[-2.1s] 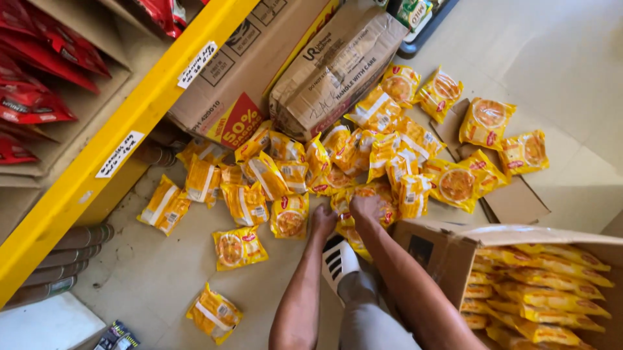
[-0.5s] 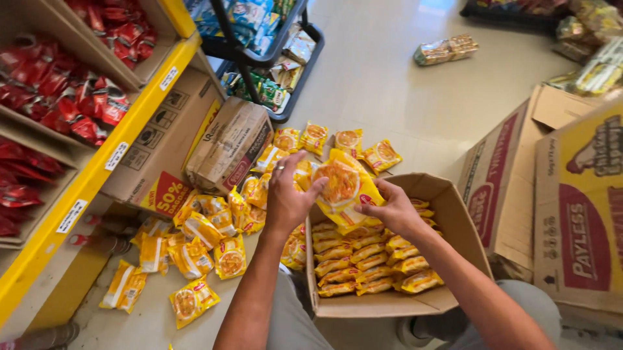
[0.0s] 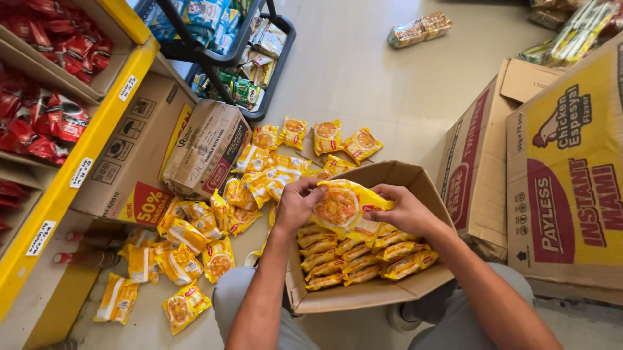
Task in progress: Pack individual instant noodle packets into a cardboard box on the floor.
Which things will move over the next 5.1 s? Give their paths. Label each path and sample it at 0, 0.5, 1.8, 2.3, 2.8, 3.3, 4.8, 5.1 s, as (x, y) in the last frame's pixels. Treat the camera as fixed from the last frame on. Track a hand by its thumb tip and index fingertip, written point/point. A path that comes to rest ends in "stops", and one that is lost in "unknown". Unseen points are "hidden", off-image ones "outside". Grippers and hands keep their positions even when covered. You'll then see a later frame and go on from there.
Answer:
bunch of yellow noodle packets: (347, 208) (346, 204) (347, 198) (339, 219) (343, 222) (346, 222) stops
left hand: (324, 188)/(326, 184) (317, 179)/(315, 178) (339, 201)/(334, 193) (332, 218)/(325, 205) (322, 229)/(326, 223) (329, 231)/(329, 223) (337, 232)/(333, 219) (338, 231)/(333, 220)
right hand: (365, 217)/(366, 200) (366, 211)/(364, 197) (368, 199)/(366, 187) (352, 219)/(354, 209) (354, 221)/(353, 212) (359, 220)/(359, 212) stops

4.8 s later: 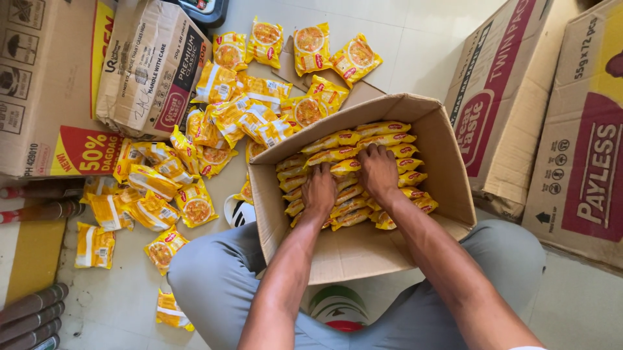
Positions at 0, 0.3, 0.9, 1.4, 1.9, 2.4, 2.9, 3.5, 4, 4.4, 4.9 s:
bunch of yellow noodle packets: (244, 192) (244, 192) (244, 192) (244, 192) (244, 192) (244, 192) (244, 192) (248, 201) (271, 191) (275, 191) (273, 185)
left hand: (331, 180)/(327, 165) (333, 180)/(327, 166) (323, 168)/(312, 162) (326, 166)/(316, 158) (325, 168)/(313, 158) (321, 167)/(309, 158) (235, 169)/(207, 148) (228, 198)/(224, 200) (249, 194)/(243, 185) (257, 194)/(247, 179) (254, 188)/(253, 189)
right hand: (360, 171)/(362, 157) (356, 173)/(362, 157) (355, 176)/(365, 155) (355, 176)/(365, 157) (356, 177)/(363, 159) (350, 181)/(362, 160) (286, 187)/(301, 173) (229, 179)/(247, 176) (261, 179)/(274, 179) (270, 177)/(276, 175) (260, 185)/(270, 185)

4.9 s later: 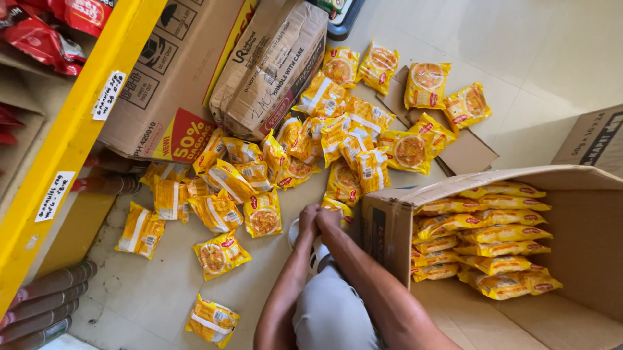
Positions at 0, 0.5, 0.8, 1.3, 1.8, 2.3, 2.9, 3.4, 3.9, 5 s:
bunch of yellow noodle packets: (336, 210) (292, 181) (336, 206) (496, 255) (515, 214) (496, 205) (497, 239) (496, 240) (476, 229) (472, 232)
left hand: (323, 210)/(321, 211) (286, 189)/(280, 175) (335, 207)/(325, 191) (590, 259)/(566, 219) (520, 248)/(510, 209) (494, 232)/(481, 202) (498, 258)/(530, 217) (481, 252)/(481, 235) (466, 243)/(461, 229) (465, 247)/(463, 223)
right hand: (326, 208)/(332, 209) (304, 184)/(317, 166) (357, 222)/(353, 180) (516, 284)/(499, 245) (536, 245)/(524, 228) (520, 250)/(509, 226) (509, 267)/(510, 233) (514, 264)/(518, 229) (499, 248)/(496, 219) (521, 240)/(517, 233)

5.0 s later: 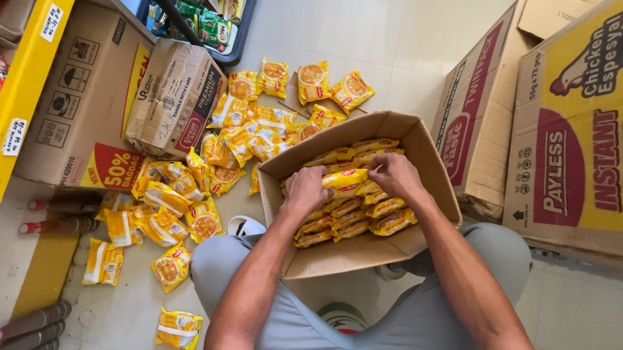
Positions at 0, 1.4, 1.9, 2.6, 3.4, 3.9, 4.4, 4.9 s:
bunch of yellow noodle packets: (345, 180) (351, 187) (353, 187) (353, 190) (352, 191) (344, 195) stops
left hand: (331, 190)/(328, 173) (334, 195)/(336, 189) (337, 195)/(338, 190) (343, 201)/(330, 176) (341, 201)/(332, 176) (311, 173)/(295, 173) (327, 179)/(318, 174) (330, 179)/(321, 173)
right hand: (370, 173)/(371, 170) (365, 197)/(362, 178) (365, 188)/(365, 178) (360, 206)/(355, 203) (361, 209)/(355, 202) (355, 210)/(355, 206) stops

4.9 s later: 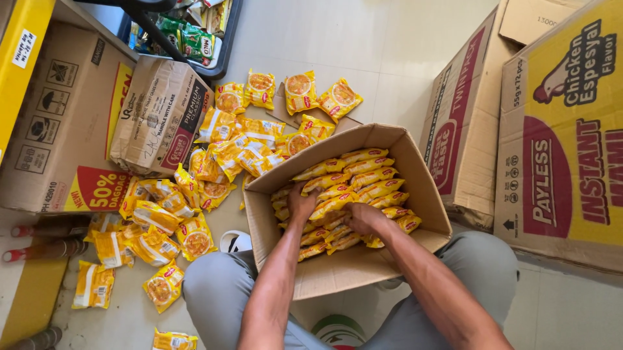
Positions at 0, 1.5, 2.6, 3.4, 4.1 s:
left hand: (319, 188)/(309, 182) (326, 189)/(313, 181) (330, 191)/(318, 180) (328, 188)/(311, 180) (324, 185)/(332, 193)

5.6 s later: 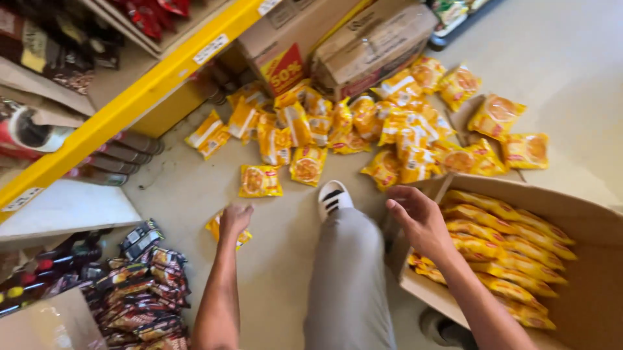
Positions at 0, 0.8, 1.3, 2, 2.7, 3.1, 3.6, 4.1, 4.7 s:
bunch of yellow noodle packets: (227, 229) (256, 189) (337, 153) (363, 140) (522, 217) (520, 251) (503, 260) (489, 255) (465, 261)
yellow noodle packet: (260, 181) (283, 169) (290, 162) stops
left hand: (253, 205)/(241, 210) (270, 166)/(251, 171) (342, 161)/(322, 151) (350, 125)/(361, 117) (518, 231)/(532, 193) (517, 257)/(522, 234) (492, 265)/(500, 234) (463, 250)/(476, 236) (438, 253)/(444, 249)
right hand: (388, 204)/(387, 194) (327, 175)/(336, 157) (339, 165)/(348, 156) (376, 133)/(380, 129) (521, 235)/(515, 210) (547, 267)/(544, 243) (507, 262)/(508, 246) (494, 255)/(496, 247) (471, 270)/(474, 260)

